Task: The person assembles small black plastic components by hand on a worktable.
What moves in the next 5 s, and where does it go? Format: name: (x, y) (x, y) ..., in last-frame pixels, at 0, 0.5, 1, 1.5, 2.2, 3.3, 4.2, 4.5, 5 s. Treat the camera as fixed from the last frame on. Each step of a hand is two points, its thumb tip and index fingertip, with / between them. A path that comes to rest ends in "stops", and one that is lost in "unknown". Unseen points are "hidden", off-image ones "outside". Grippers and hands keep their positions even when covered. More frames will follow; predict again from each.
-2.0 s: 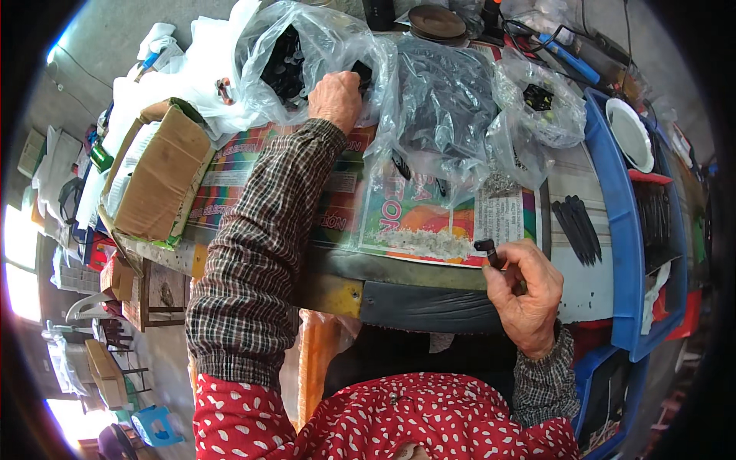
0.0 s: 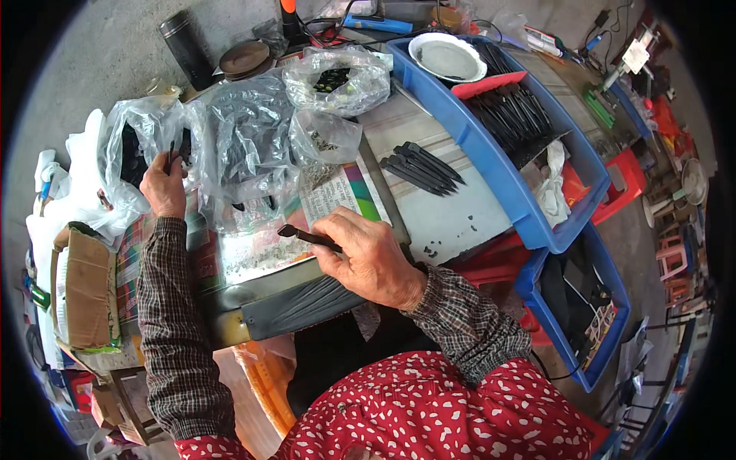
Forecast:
black plastic compass leg with green knob: (311, 238) (342, 210) (317, 254) (313, 268) (319, 284) (326, 306) (320, 320) stops
black plastic compass leg with flat head: (170, 158) (182, 207) (259, 256) (276, 285) (269, 302) (265, 311) (273, 310) stops
left hand: (177, 160)/(173, 156) (198, 203)/(198, 202) (274, 267)/(272, 250) (291, 292)/(286, 281) (287, 309)/(285, 290) (283, 313)/(280, 300) (291, 316)/(287, 304) stops
right hand: (319, 250)/(319, 231) (338, 222)/(345, 212) (314, 275)/(309, 251) (309, 288)/(309, 276) (321, 306)/(328, 292) (327, 327)/(325, 313) (322, 337)/(323, 325) stops

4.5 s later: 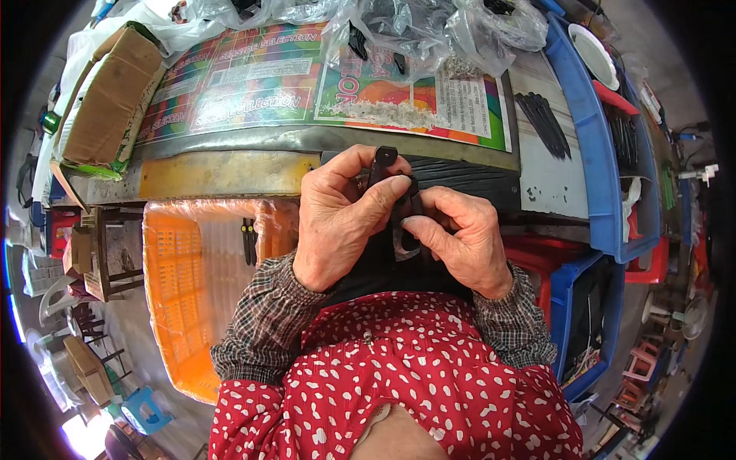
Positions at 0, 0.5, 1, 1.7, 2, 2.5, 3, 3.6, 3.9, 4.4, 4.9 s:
black plastic compass leg with green knob: (416, 207) (416, 209) (413, 210) (409, 214) (412, 216) (411, 217) (417, 217) (415, 218) stops
black plastic compass leg with flat head: (379, 168) (376, 167) (376, 167) (370, 169) (373, 172) (372, 170) (356, 190) (399, 224) (399, 213) (399, 206) hidden
left hand: (403, 181)/(401, 169) (403, 181)/(399, 168) (403, 183)/(399, 171) (398, 181)/(395, 168) (401, 185)/(396, 167) (394, 184)/(390, 162) (359, 202)/(366, 192) (387, 230)/(388, 225) (393, 226)/(395, 219) (397, 221)/(400, 216) unknown
right hand: (409, 226)/(415, 215) (409, 228)/(414, 218) (406, 231)/(411, 218) (403, 233)/(402, 226) (403, 234)/(401, 227) (403, 233)/(399, 226) (407, 230)/(404, 191) (404, 237)/(406, 189) (403, 239)/(404, 191) (400, 241)/(403, 189) (397, 242)/(400, 188)

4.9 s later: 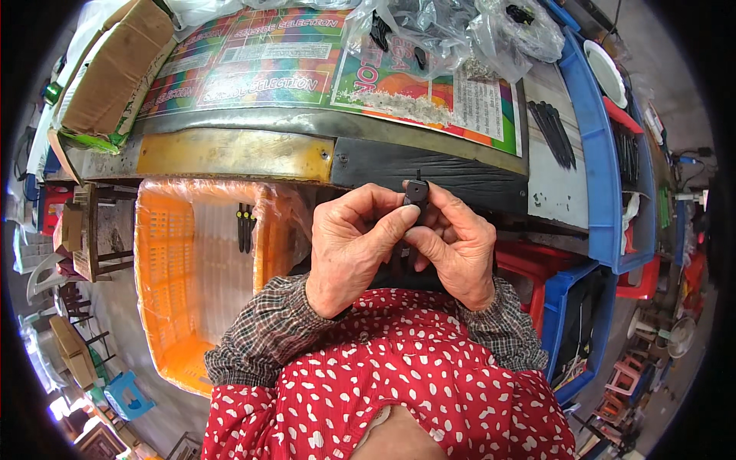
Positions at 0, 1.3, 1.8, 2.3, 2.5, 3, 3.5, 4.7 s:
black plastic compass leg with green knob: (422, 214) (418, 217) (421, 218) (417, 226) (421, 225) (419, 213) (353, 171) (292, 157)
black plastic compass leg with flat head: hidden (411, 203) (413, 219) (412, 229) (415, 228) (414, 216) (348, 175) (294, 149)
small black disc with thin stem: (419, 179) (416, 184) (425, 203) (422, 215) (429, 214) hidden hidden (308, 128)
right hand: (408, 236)/(414, 182) (405, 238)/(406, 186) (421, 219)/(420, 206) (419, 224)/(424, 219) (424, 221)/(428, 222) (425, 206)/(431, 205) (356, 162)/(373, 157) outside

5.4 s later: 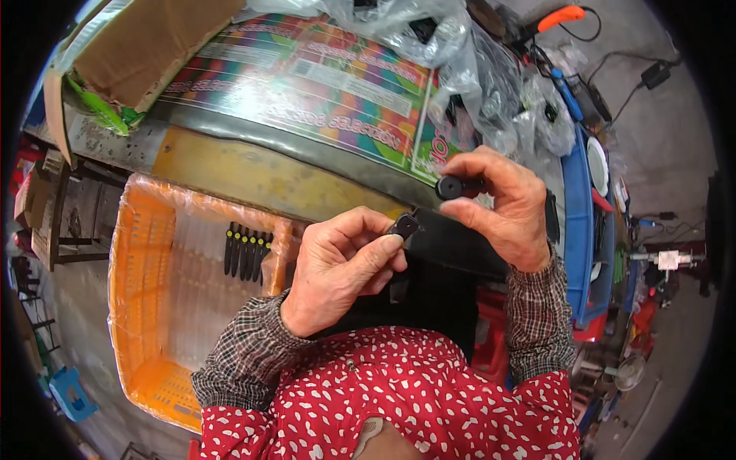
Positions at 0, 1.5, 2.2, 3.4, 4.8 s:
black plastic compass leg with green knob: (397, 235) (447, 300) (455, 307) hidden hidden
black plastic compass leg with flat head: (399, 231) (445, 299) (457, 307) (449, 307) (454, 277)
black round compass cap with handle: (453, 187) (481, 287) (476, 299) (460, 301) (465, 270)
left hand: (395, 240)/(400, 239) (452, 301)/(453, 292) (458, 312)/(458, 307) (452, 310)/(451, 312) (457, 282)/(457, 278)
right hand: (447, 203)/(452, 168) (491, 287)/(484, 270) (484, 286)/(476, 282) (467, 288)/(458, 292) (522, 143)/(520, 137)

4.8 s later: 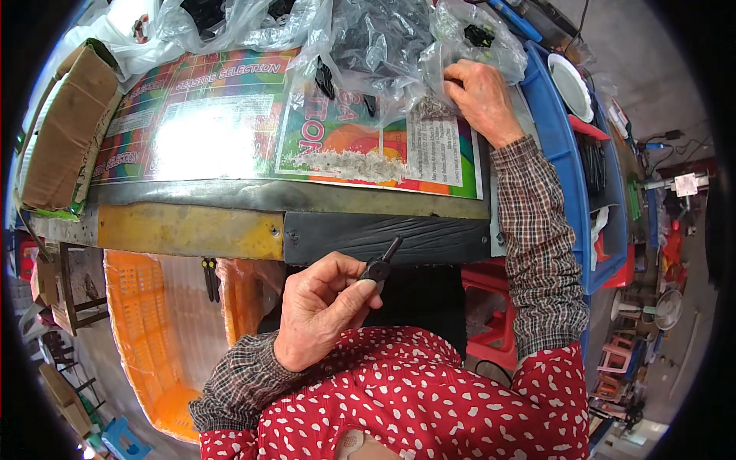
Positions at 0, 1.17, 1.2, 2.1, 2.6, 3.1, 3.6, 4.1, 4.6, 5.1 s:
black plastic compass leg with flat head: (365, 279) (367, 279) (366, 278) (384, 270) (394, 266) (402, 265) (406, 259) (410, 258) (417, 262) (417, 268)
black round compass cap with handle: (378, 268) (381, 268) (380, 267) (382, 258) (406, 254) (413, 252) (419, 246) (424, 243) (430, 246) (430, 252)
tiny metal screw: hidden (456, 72) (456, 74) (492, 130) (475, 201) (424, 255) (423, 253) hidden hidden hidden
left hand: (367, 285)/(371, 279) (370, 286)/(373, 281) (368, 285)/(372, 280) (376, 278)/(376, 273) (396, 270)/(394, 266) (405, 270)/(405, 263) (412, 269)/(414, 261) (417, 266)/(415, 260) (424, 272)/(424, 268) (424, 276)/(423, 271)
right hand: (448, 84)/(446, 78) (461, 76)/(460, 75) (462, 76)/(461, 74) (496, 140)/(497, 127) (481, 211)/(481, 196) (427, 266)/(437, 253) (426, 262)/(437, 251) (429, 255)/(441, 230) (430, 260)/(423, 249) (432, 259)/(425, 253)

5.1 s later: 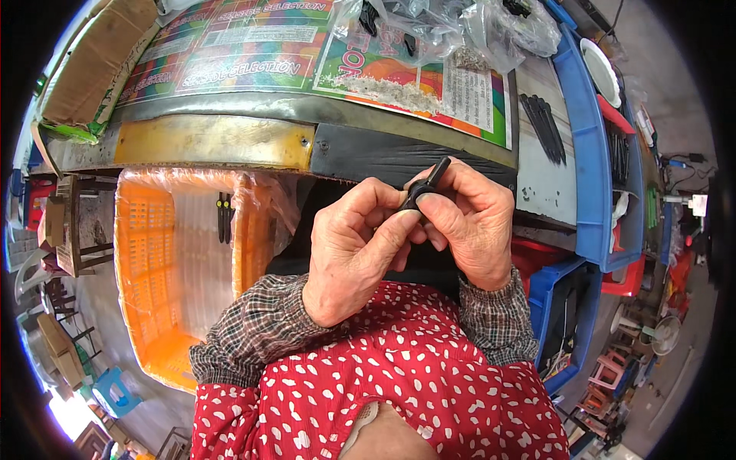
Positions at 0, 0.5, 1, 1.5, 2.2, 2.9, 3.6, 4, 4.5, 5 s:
black plastic compass leg with flat head: (406, 205) (404, 205) (409, 210) (416, 220) (412, 214) (414, 215) (416, 212) (410, 213) (412, 216) (405, 190)
black round compass cap with handle: (422, 190) (420, 191) (424, 200) (432, 213) (428, 201) (430, 206) (431, 202) (427, 200) (432, 203) (433, 173)
left hand: (412, 214)/(413, 210) (409, 214)/(410, 214) (411, 218)/(414, 218) (418, 228)/(422, 230) (415, 221)/(417, 220) (417, 222)/(420, 222) (418, 220)/(422, 221) (415, 220)/(417, 219) (418, 226)/(420, 185) (412, 196)/(427, 164)
right hand: (422, 196)/(416, 191) (421, 196)/(416, 189) (434, 188)/(426, 179) (445, 182)/(433, 193) (426, 206)/(421, 192) (433, 192)/(428, 184) (438, 191)/(430, 185) (425, 207)/(420, 194) (441, 183)/(437, 185) (499, 118)/(496, 115)

